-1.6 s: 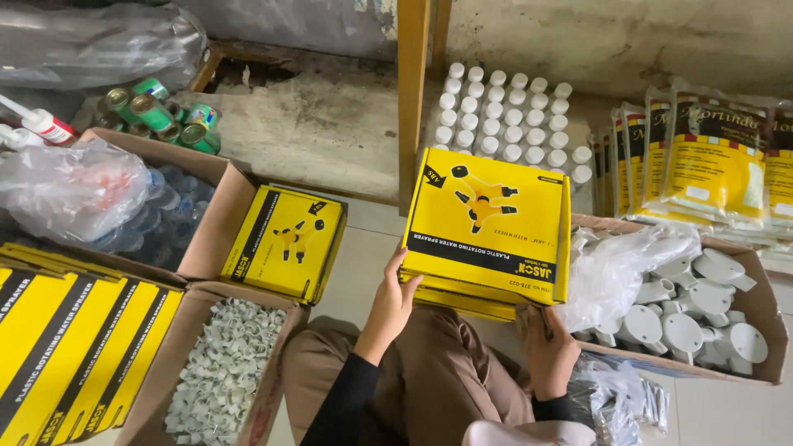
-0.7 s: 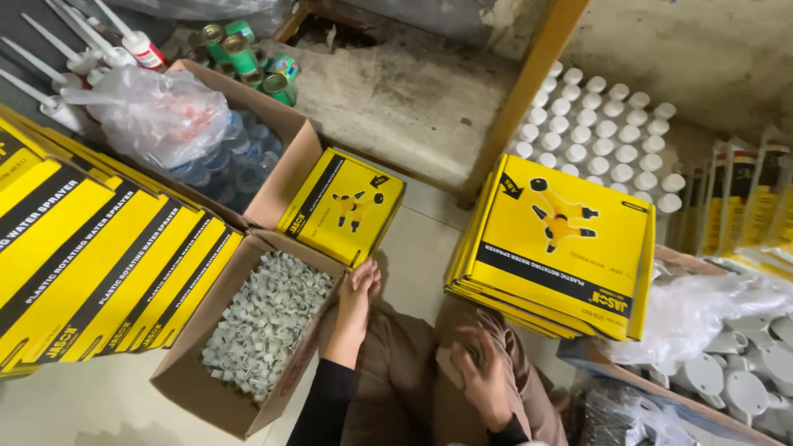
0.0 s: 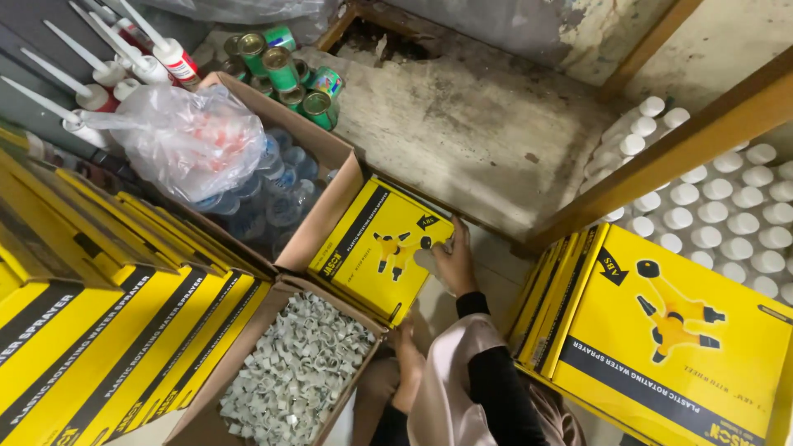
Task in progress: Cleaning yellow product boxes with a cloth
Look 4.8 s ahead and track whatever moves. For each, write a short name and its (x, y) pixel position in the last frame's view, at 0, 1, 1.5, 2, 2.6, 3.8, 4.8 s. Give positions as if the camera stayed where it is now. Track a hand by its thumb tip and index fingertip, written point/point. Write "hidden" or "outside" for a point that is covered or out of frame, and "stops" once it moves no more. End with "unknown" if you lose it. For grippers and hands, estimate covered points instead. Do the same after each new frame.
yellow Jason water sprayer box: (384, 251) (391, 250) (412, 253) (457, 347) (526, 435) outside outside
small beige cloth: (428, 260) (439, 255) (450, 271) outside outside outside outside
left hand: (406, 284)/(405, 302) (398, 296)/(401, 307) (395, 314)/(403, 301) (398, 420)/(403, 376) outside outside outside
right hand: (436, 244)/(454, 216) (442, 241)/(457, 220) (462, 246)/(478, 225) (585, 428)/(605, 392) outside outside/(604, 431) outside

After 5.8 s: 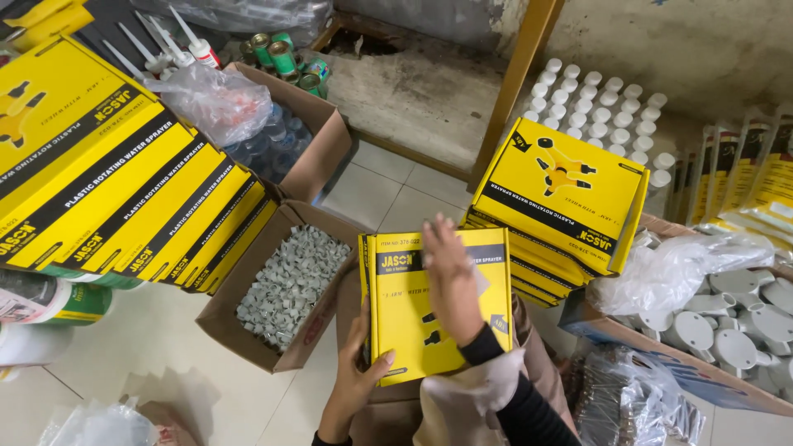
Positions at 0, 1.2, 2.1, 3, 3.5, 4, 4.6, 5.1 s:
yellow Jason water sprayer box: (436, 304) (444, 314) (456, 295) (450, 301) (467, 308) (457, 301) (423, 304) (494, 298)
small beige cloth: (476, 282) (470, 232) (483, 309) (509, 291) (505, 313) (532, 259) (516, 300) (527, 315)
left hand: (392, 347)/(365, 296) (392, 355)/(368, 313) (441, 358)/(374, 291) (431, 355)/(356, 286) (449, 377)/(383, 309) (412, 344)/(371, 288) (480, 325)/(458, 261) (453, 343)/(423, 291)
right hand: (438, 264)/(440, 228) (472, 241)/(461, 235) (404, 328)/(385, 301) (450, 291)/(433, 266) (450, 319)/(429, 289) (534, 265)/(528, 243) (527, 286)/(518, 263) (456, 321)/(437, 293)

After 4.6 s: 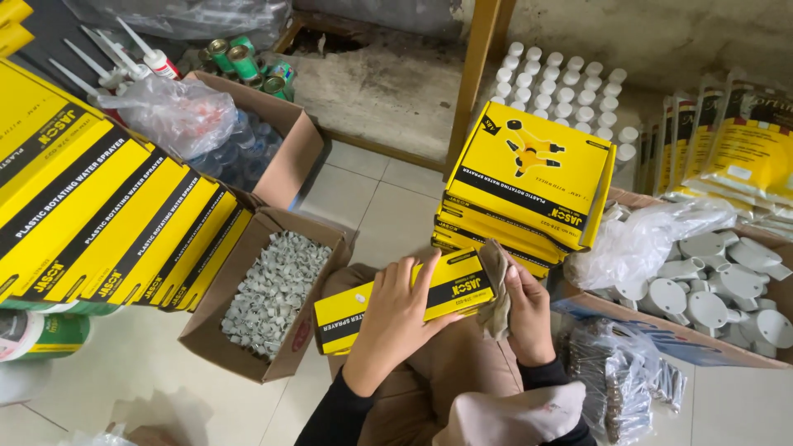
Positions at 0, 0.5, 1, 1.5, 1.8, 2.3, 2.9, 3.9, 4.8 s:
yellow Jason water sprayer box: (404, 301) (472, 288) (448, 292) (443, 291) (397, 284) (390, 276) (458, 290) (454, 292) (414, 316)
small beige cloth: (496, 287) (502, 300) (496, 278) (491, 261) (489, 252) (463, 314) (503, 285) hidden (497, 286)
left hand: (462, 315)/(435, 254) (436, 336)/(402, 288) (413, 343)/(379, 291) (403, 339)/(366, 289) (375, 339)/(324, 280) (437, 294)/(420, 230) (427, 335)/(390, 282) (411, 343)/(377, 284) (361, 314)/(313, 284)
right hand: (505, 273)/(495, 251) (434, 314)/(412, 288) (505, 250)/(493, 228) (486, 249)/(476, 231) (483, 254)/(474, 232) (471, 277)/(466, 264) (453, 290)/(439, 262) (525, 248)/(516, 232) (503, 312)/(493, 297)

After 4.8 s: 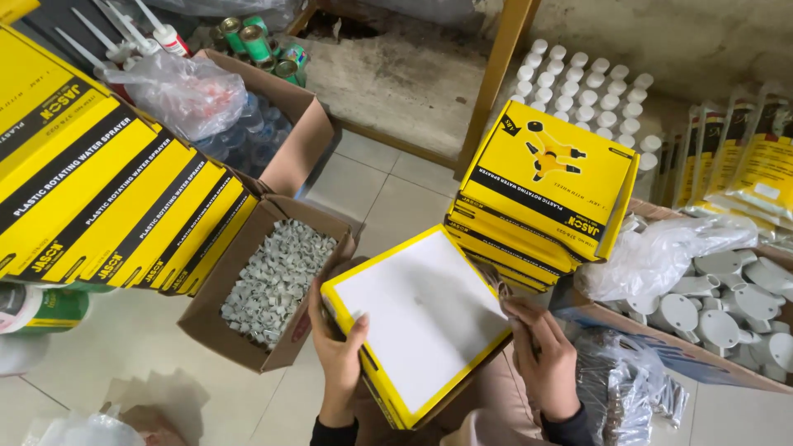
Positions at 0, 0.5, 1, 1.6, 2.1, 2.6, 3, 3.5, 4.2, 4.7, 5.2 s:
yellow Jason water sprayer box: (419, 322) (438, 328) (447, 321) (440, 324) (442, 318) (462, 317) (459, 315) (463, 310) (450, 311) (450, 310) (434, 307)
small beige cloth: (507, 297) (481, 306) (452, 315) (468, 335) (525, 312) (511, 309) (500, 307) (485, 304) (494, 376) (520, 345) (553, 363)
left hand: (364, 317)/(316, 282) (398, 320)/(364, 278) (373, 311)/(368, 285) (366, 292)/(368, 284) (371, 297)/(374, 284) (397, 290)/(391, 291) (397, 295)/(391, 294) (401, 291)/(388, 298) (379, 286)/(375, 299) (378, 290)/(371, 303) (391, 315)/(342, 309)
right hand: (511, 324)/(502, 308) (464, 263)/(464, 231) (382, 337)/(373, 276) (404, 345)/(399, 289) (465, 288)/(470, 249) (411, 379)/(420, 319) (459, 269)/(489, 234) (428, 277)/(422, 245) (440, 358)/(434, 322) (492, 318)/(478, 286) (516, 283)/(513, 279)

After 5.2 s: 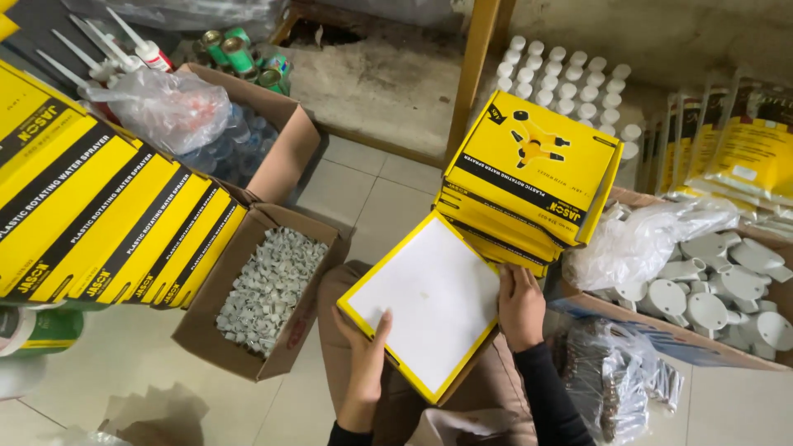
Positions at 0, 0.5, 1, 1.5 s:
yellow Jason water sprayer box: (425, 304) (465, 315) (540, 193) (544, 138)
small beige cloth: (544, 352) (585, 372) (587, 316) (569, 263)
left hand: (381, 313)/(334, 310) (405, 405)/(394, 378) (452, 214)/(447, 169) (446, 159)/(455, 149)
right hand: (505, 275)/(502, 272) (630, 295)/(561, 306) (637, 273)/(616, 247) (604, 218)/(604, 213)

